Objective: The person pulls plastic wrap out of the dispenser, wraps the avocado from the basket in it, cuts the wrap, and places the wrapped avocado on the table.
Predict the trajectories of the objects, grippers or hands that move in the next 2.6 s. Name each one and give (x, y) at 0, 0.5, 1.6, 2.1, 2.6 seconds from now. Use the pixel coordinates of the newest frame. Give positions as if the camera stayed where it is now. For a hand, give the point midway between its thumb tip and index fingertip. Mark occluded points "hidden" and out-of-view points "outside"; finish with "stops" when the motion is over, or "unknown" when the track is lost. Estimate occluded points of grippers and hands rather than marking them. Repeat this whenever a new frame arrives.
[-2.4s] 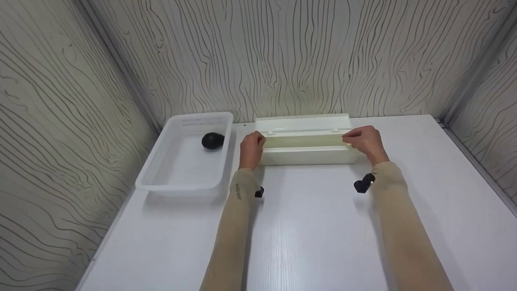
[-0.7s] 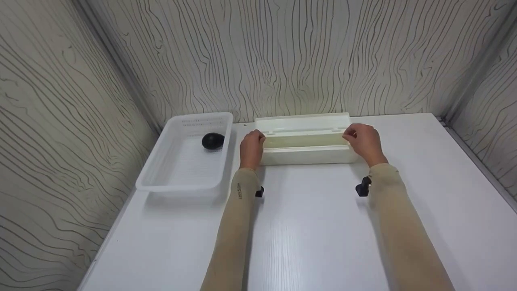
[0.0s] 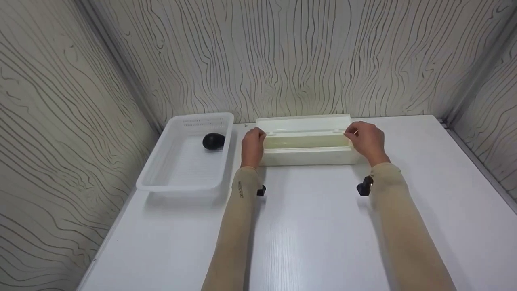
clear plastic wrap sheet: (305, 140) (306, 138) (307, 130) (306, 127) (307, 132)
left hand: (271, 142) (271, 139) (269, 127) (268, 119) (266, 126)
right hand: (353, 140) (354, 137) (356, 124) (360, 117) (364, 125)

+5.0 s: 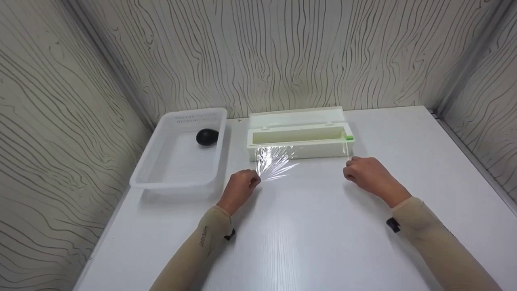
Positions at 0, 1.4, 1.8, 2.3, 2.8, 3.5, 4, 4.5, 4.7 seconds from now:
left hand: (265, 188) (261, 196) (261, 174) (263, 161) (264, 161) (260, 159) (265, 159) (264, 153) (263, 149)
right hand: (355, 185) (356, 191) (358, 190) (355, 155) (348, 155) (350, 150) (347, 152) (348, 148) (348, 145)

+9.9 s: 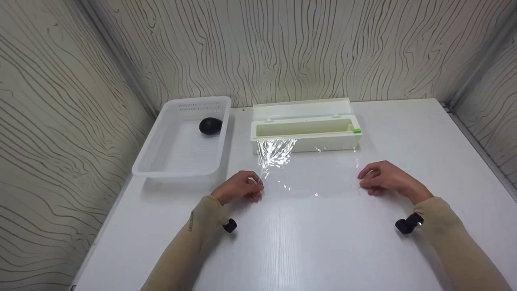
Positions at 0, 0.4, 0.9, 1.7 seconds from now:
clear plastic wrap sheet: (310, 168) (309, 169) (307, 166) (307, 158)
left hand: (269, 195) (264, 171) (269, 153) (270, 141)
right hand: (366, 189) (368, 161) (353, 147) (354, 140)

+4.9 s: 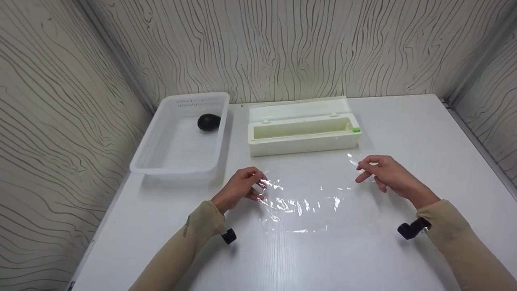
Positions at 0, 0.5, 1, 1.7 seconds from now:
left hand: (271, 185) (271, 194) (266, 189) (259, 149)
right hand: (365, 175) (364, 183) (369, 182) (365, 134)

